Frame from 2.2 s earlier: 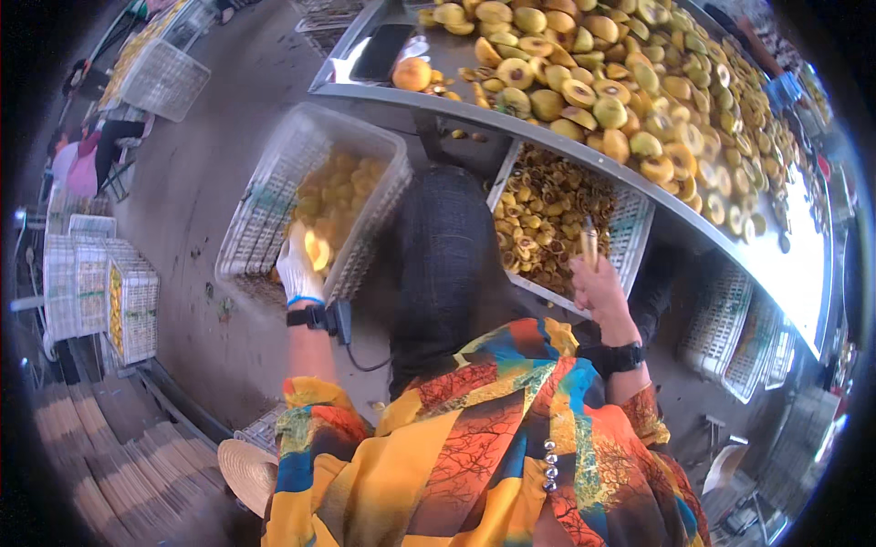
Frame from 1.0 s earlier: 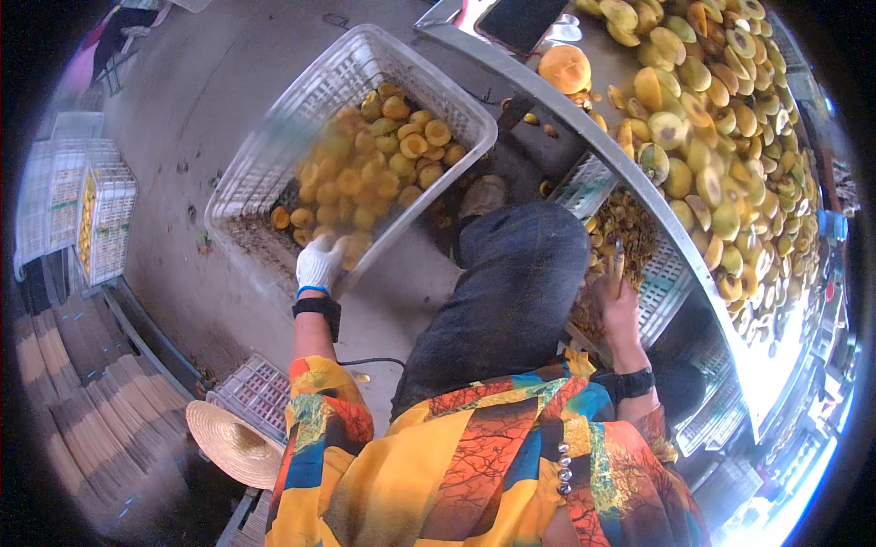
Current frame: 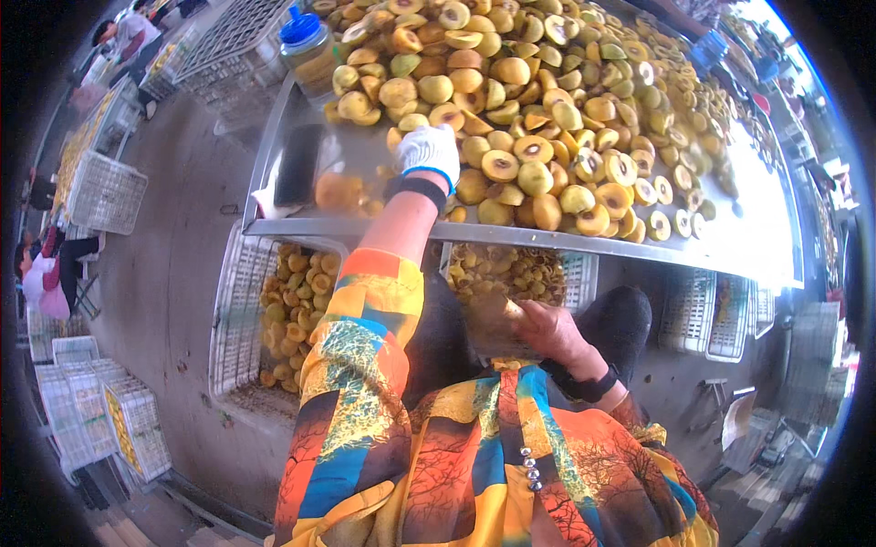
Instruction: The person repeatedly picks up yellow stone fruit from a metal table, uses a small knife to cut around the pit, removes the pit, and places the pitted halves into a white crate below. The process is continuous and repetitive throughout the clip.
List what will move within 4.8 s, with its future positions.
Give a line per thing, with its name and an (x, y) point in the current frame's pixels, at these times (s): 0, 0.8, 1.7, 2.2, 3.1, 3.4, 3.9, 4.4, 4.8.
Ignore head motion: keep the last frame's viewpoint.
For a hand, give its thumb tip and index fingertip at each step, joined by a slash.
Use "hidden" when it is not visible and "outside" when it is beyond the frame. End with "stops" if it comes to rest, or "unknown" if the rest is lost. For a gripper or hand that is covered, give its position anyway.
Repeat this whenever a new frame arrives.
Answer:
small wooden-handled pitting knife: (513, 310) (569, 246) (538, 292) (535, 294) (554, 257) (538, 254) (517, 290) (524, 290) (520, 298)
yellow peach half: hidden (531, 240) (522, 275) (537, 281) (525, 280) (501, 264) (512, 265) (524, 261) (516, 266)
left hand: (442, 139)/(437, 137) (525, 234)/(517, 229) (507, 249)/(510, 245) (526, 258)/(528, 249) (497, 216)/(533, 238) (470, 230)/(495, 233) (479, 227)/(505, 239) (510, 225)/(522, 234) (514, 227)/(524, 245)
right hand: (517, 326)/(516, 303) (554, 272)/(564, 240) (534, 314)/(550, 314) (527, 315)/(540, 317) (534, 278)/(534, 264) (521, 272)/(531, 275) (514, 313)/(531, 305) (516, 313)/(524, 307) (508, 328)/(514, 328)

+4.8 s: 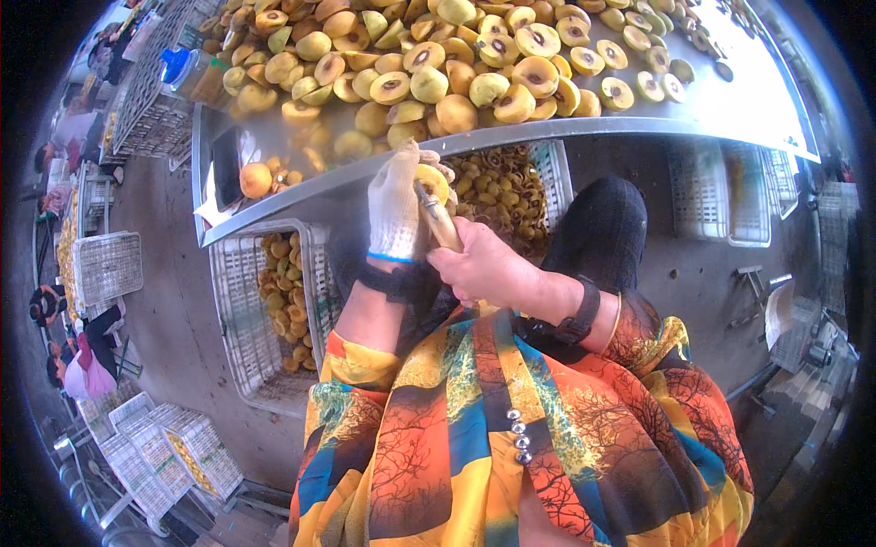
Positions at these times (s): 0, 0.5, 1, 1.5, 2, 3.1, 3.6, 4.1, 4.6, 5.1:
small wooden-handled pitting knife: (437, 219) (436, 219) (466, 210) (496, 184) (451, 145) (432, 209) (436, 219) (449, 222) (458, 225) (411, 192)
yellow peach half: (428, 185) (417, 171) hidden hidden hidden hidden hidden hidden hidden hidden
yellow peach half: hidden hidden hidden hidden (412, 157) (414, 179) (430, 186) hidden hidden hidden
yellow-green peach half: (352, 146) (352, 146) (352, 146) (352, 146) (352, 146) (352, 146) (352, 146) (352, 146) (364, 144) (375, 178)
left hand: (407, 145)/(432, 159) (393, 136)/(425, 150) (281, 180)/(263, 173) (411, 91)/(396, 83) (375, 143)/(399, 130) (392, 138)/(421, 155) (407, 140)/(438, 158) (249, 212)/(249, 215) (375, 138)/(351, 133) (321, 147)/(372, 140)
right hand: (430, 255)/(441, 254) (440, 259)/(434, 250) (478, 237)/(486, 226) (489, 211)/(497, 194) (427, 165)/(431, 163) (432, 241)/(443, 234) (432, 259)/(435, 259) (476, 243)/(479, 232) (466, 249)/(479, 234) (414, 224)/(436, 209)

